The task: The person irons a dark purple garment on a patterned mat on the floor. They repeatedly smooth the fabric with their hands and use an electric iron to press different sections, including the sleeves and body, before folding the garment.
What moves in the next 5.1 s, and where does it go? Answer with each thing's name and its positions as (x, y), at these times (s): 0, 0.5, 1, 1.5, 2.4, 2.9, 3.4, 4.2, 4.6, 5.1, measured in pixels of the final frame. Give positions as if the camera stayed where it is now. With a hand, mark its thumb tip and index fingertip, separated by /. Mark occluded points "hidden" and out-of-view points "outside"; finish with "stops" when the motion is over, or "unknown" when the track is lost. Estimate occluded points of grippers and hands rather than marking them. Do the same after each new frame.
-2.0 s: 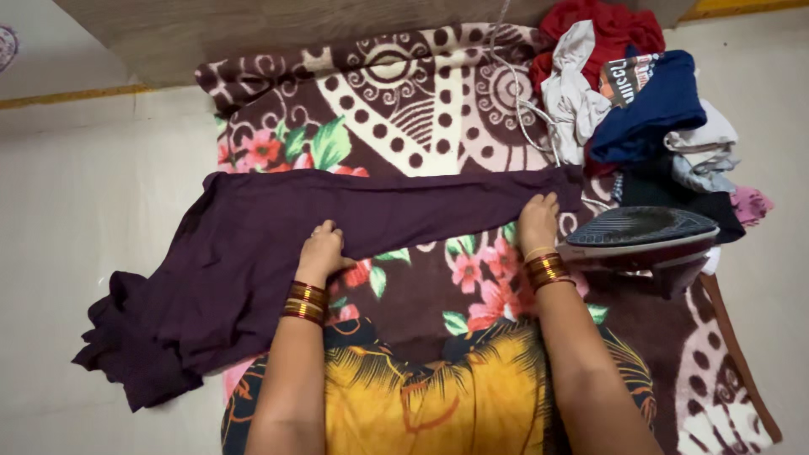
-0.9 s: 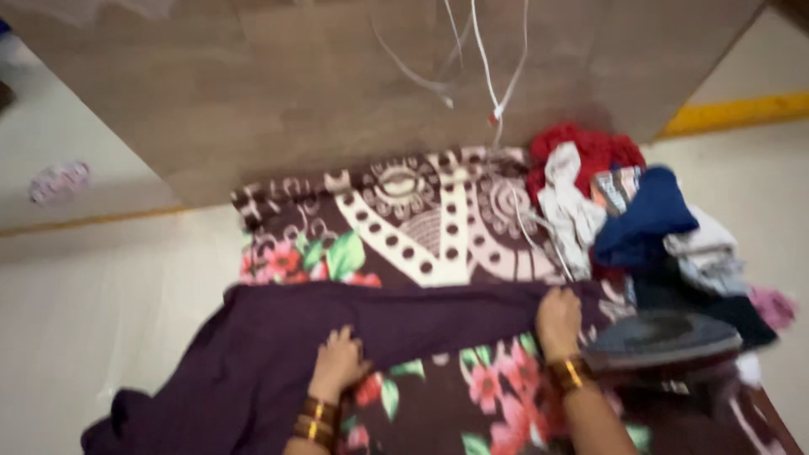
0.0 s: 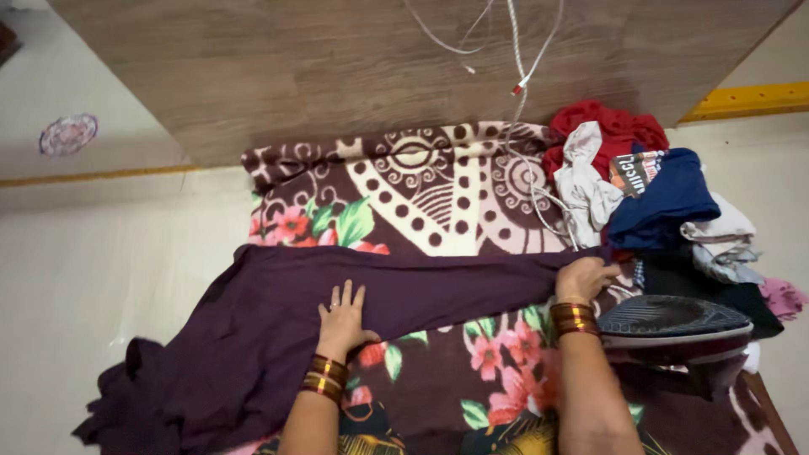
white iron power cord: (546, 206) (546, 206) (546, 206) (546, 206) (546, 206) (563, 214) (671, 181) (602, 215) (607, 207) (607, 207)
left hand: (377, 342)/(361, 287) (382, 339)/(357, 284) (365, 296)/(344, 267) (343, 265)/(337, 238) (349, 260)/(333, 245) (361, 274)/(342, 239) (361, 276)/(346, 242) (362, 275)/(349, 247) (358, 271)/(349, 258) (340, 249)/(335, 245)
right hand: (581, 266)/(602, 268) (507, 273)/(529, 252) (521, 278)/(542, 261) (566, 270)/(590, 264) (575, 264)/(595, 259) (589, 243)/(597, 248) (716, 222)/(739, 232) (593, 238)/(597, 245) (576, 282)/(603, 285) (595, 278)/(610, 282)

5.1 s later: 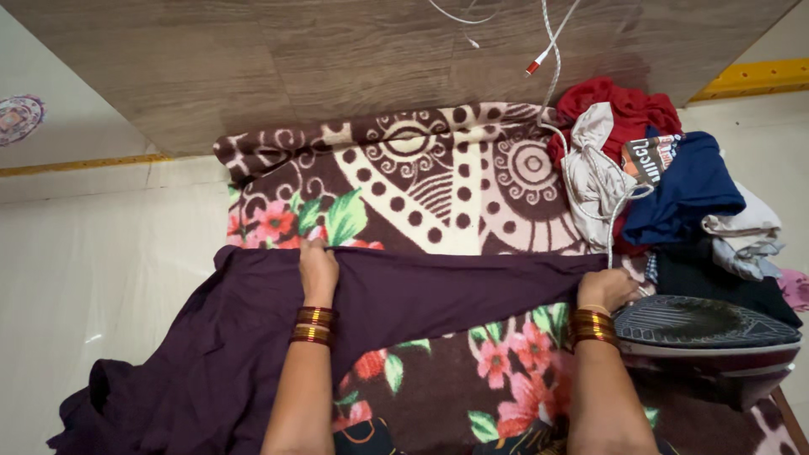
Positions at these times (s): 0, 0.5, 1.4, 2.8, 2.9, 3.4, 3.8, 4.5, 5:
purple electric iron: (705, 341) (705, 341) (705, 341) (705, 341) (705, 341) (705, 341) (685, 347) (440, 325) (380, 331)
left hand: (331, 250)/(326, 245) (358, 268)/(341, 248) (377, 336)/(379, 329) (380, 343)/(387, 332) (380, 343)/(391, 332) (377, 346)/(391, 327) (374, 345)/(388, 323) (363, 362)/(370, 345) (348, 353)/(353, 334)
right hand: (601, 274)/(616, 278) (603, 274)/(618, 273) (591, 264)/(601, 265) (592, 262)/(612, 257) (558, 262)/(575, 260) (762, 393)/(779, 384) (669, 363)/(681, 351) (445, 303)/(466, 280) (374, 309)/(395, 288)

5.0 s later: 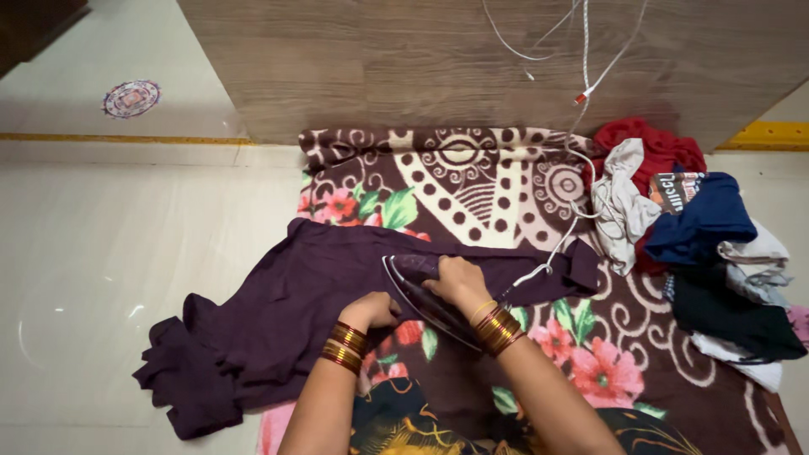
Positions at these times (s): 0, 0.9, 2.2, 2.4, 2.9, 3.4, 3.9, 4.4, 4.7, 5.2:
purple electric iron: (435, 297) (403, 271) (423, 303) (419, 289) (416, 268) (444, 286) (454, 294) (452, 269) (455, 272) (478, 299)
left hand: (394, 325)/(398, 312) (385, 326)/(388, 312) (384, 319)/(384, 302) (384, 317)/(389, 296) (379, 318)/(391, 305) (381, 322)/(392, 302) (385, 325)/(391, 303) stops
right hand: (426, 284)/(445, 270) (392, 246)/(412, 240) (416, 283)/(437, 277) (410, 268)/(432, 262) (409, 245)/(429, 239) (438, 265)/(458, 259) (446, 269)/(468, 265) (445, 243)/(468, 238) (448, 246)/(468, 244) (472, 274)/(494, 272)

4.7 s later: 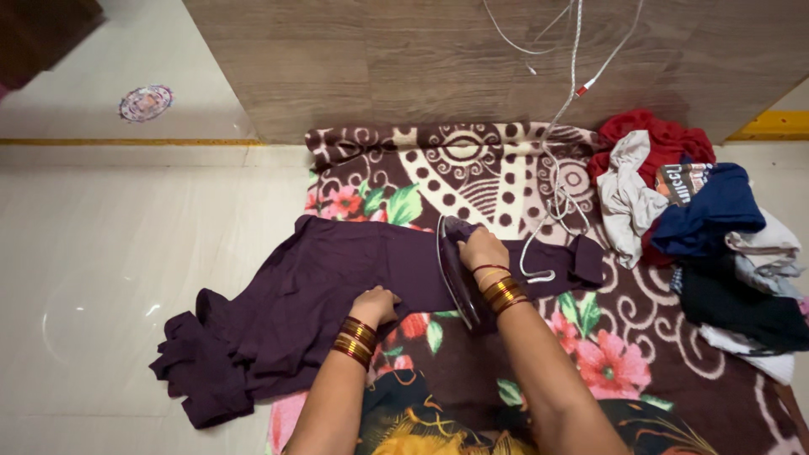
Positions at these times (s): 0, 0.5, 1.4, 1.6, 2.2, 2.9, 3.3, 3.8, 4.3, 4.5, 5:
purple electric iron: (464, 268) (487, 294) (481, 264) (483, 266) (496, 289) (502, 299) stops
left hand: (393, 317)/(400, 299) (398, 321)/(400, 299) (398, 309)/(396, 290) (396, 310)/(396, 291) (396, 310)/(395, 293) (390, 301)/(393, 292) stops
right hand: (457, 242)/(478, 240) (481, 270)/(504, 267) (479, 234)/(500, 234) (482, 237)/(502, 236) (493, 254)/(517, 260) (615, 259)/(622, 256) (645, 282)/(650, 280) (617, 282)/(631, 277) (640, 287)/(633, 280) (641, 287)/(633, 286) (636, 265)/(648, 262)

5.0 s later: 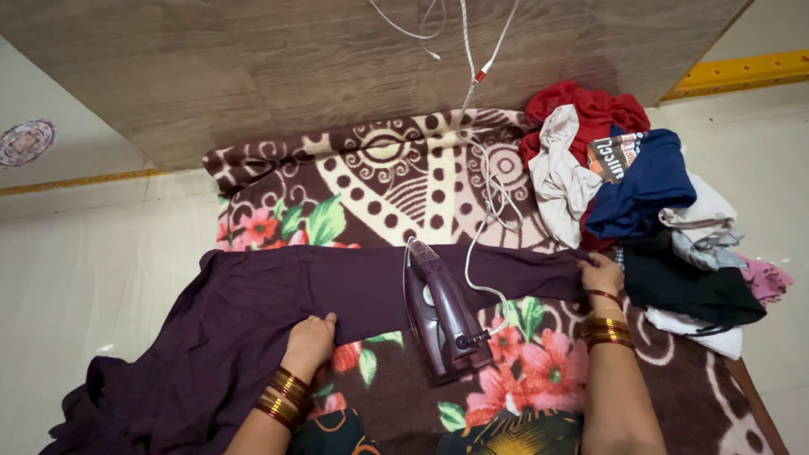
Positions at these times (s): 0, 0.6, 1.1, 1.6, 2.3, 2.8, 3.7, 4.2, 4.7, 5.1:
purple electric iron: (442, 311) (442, 311) (442, 311) (439, 309) (448, 290) (467, 300) (512, 295) (517, 295) (527, 284) (536, 300)
right hand: (575, 254)/(587, 249) (569, 284)/(583, 283) (590, 289)/(601, 287) (422, 302)/(446, 280) (443, 270)/(461, 260) (467, 281)/(486, 273) (510, 277)/(537, 259) (518, 276)/(541, 267) (530, 266)/(555, 253) (545, 282)/(562, 272)

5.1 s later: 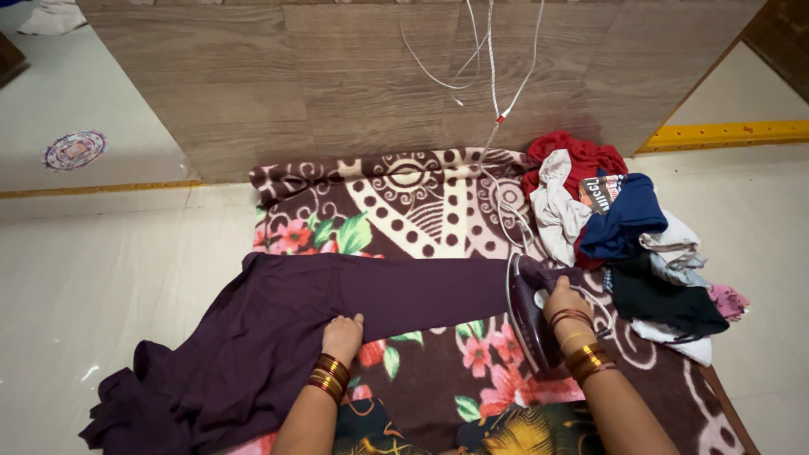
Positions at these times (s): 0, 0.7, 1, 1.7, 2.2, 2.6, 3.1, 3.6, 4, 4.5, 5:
purple electric iron: (538, 311) (532, 286) (532, 282) (556, 314) (553, 296) (550, 289) (556, 310) (559, 324) (548, 312) (526, 285) (524, 299)
right hand: (549, 291)/(563, 284) (536, 267)/(556, 262) (534, 261)/(553, 256) (561, 294)/(582, 289) (556, 275)/(578, 271) (555, 267)/(574, 263) (557, 291)/(579, 282) (563, 307)/(587, 286) (551, 289)/(575, 279) (526, 253)/(552, 254) (523, 275)/(548, 271)

